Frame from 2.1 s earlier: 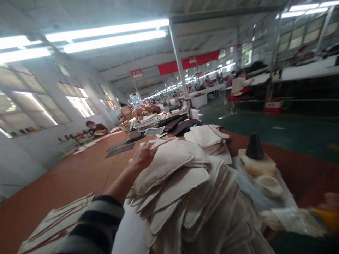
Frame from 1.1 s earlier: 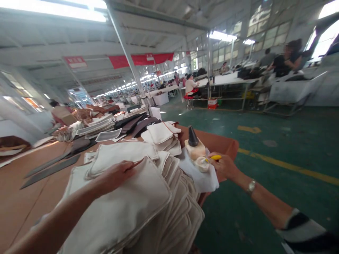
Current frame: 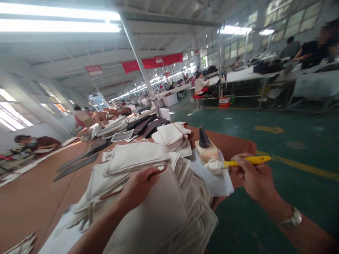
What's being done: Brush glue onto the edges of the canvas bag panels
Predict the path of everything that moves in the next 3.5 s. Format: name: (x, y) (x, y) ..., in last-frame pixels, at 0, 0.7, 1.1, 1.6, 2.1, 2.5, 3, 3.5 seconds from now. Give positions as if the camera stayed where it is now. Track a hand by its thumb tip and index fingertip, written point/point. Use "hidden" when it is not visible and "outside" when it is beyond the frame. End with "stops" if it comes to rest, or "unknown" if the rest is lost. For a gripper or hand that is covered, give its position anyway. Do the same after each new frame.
yellow-handled glue brush: (233, 164) (195, 169) (194, 179) (246, 160) (265, 167) (203, 162) (183, 157) (191, 166)
cream canvas panel with brown trim: (146, 215) (148, 225) (133, 239) (142, 215) (133, 231) (148, 225) (156, 224) (144, 245)
left hand: (158, 175)/(160, 176) (164, 193)/(166, 193) (165, 209)/(167, 208) (165, 176)/(160, 176) (127, 187)/(128, 203) (154, 175)/(153, 182) (163, 188)/(164, 186) (161, 202)/(169, 202)
right hand: (237, 157)/(234, 160) (198, 159)/(198, 164) (197, 165)/(198, 170) (253, 145)/(253, 152) (280, 152)/(278, 158) (204, 153)/(205, 158) (183, 150)/(184, 155) (191, 155)/(191, 161)

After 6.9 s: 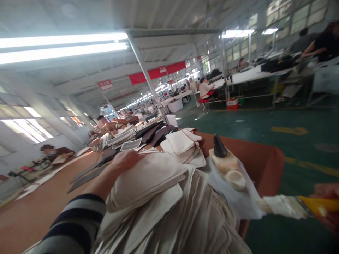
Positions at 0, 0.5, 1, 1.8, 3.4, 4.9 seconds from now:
yellow-handled glue brush: hidden (256, 176) (257, 196) (253, 180) (233, 229) (234, 187)
cream canvas panel with brown trim: (148, 176) (140, 204) (150, 226) (149, 242) outside outside
left hand: (144, 152)/(134, 158) (135, 182)/(136, 169) (136, 202)/(139, 187) (167, 195)/(167, 192) outside (156, 201)/(154, 198)

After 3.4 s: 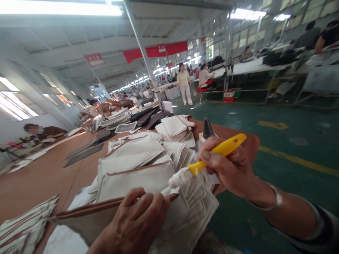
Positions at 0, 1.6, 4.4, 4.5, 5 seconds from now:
yellow-handled glue brush: (202, 164) (210, 149) (220, 161) (223, 164) (194, 158)
cream canvas panel with brown trim: (114, 226) (138, 209) hidden hidden hidden
cream canvas panel with brown trim: (135, 181) (135, 181) (139, 204) (139, 205) (147, 208)
left hand: (158, 212)/(170, 202) (150, 167)/(148, 166) (158, 170)/(156, 168) (164, 171)/(162, 170) (160, 173)/(161, 176)
right hand: (204, 152)/(202, 160) (212, 139)/(212, 143) (226, 147)/(228, 160) (225, 151)/(226, 160) (193, 152)/(193, 157)

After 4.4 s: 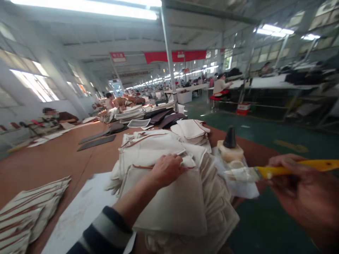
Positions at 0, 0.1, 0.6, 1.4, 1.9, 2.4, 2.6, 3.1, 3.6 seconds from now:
yellow-handled glue brush: (270, 171) (274, 175) (229, 163) (270, 201) outside (329, 177) (273, 170) (216, 151) (216, 152)
cream canvas panel with brown trim: (167, 200) (164, 202) (172, 206) (176, 217) (193, 191) (172, 202) (169, 205) (178, 206) (181, 204)
left hand: (184, 169)/(181, 167) (189, 171)/(186, 170) (190, 172)/(189, 176) (207, 207)/(206, 206) (216, 156)/(203, 161) (167, 187)/(162, 186) (175, 169)/(168, 170) (189, 164)/(187, 164) (194, 169)/(191, 169)
right hand: (282, 157)/(281, 171) (279, 161)/(276, 171) (230, 157)/(227, 162) (263, 183)/(261, 192) outside outside (280, 157)/(277, 163) (217, 143)/(216, 147) (218, 144)/(217, 149)

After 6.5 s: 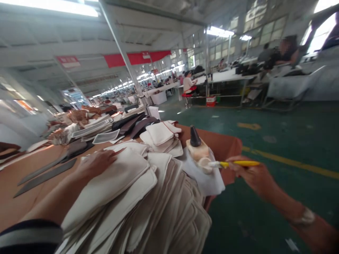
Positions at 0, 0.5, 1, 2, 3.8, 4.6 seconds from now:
yellow-handled glue brush: (229, 164) (215, 166) (224, 168) (179, 174) hidden (170, 181)
cream canvas panel with brown trim: hidden (110, 182) (119, 235) outside (116, 240) outside
right hand: (231, 164)/(228, 164) (215, 169)/(209, 166) (226, 162)/(226, 166) (182, 160)/(184, 167) unknown

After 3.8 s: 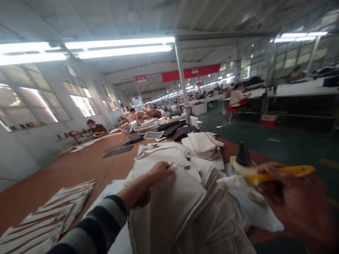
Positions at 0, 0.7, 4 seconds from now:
cream canvas panel with brown trim: (164, 208) (187, 227) hidden
left hand: (174, 171)/(170, 173) (194, 195)/(190, 199) unknown

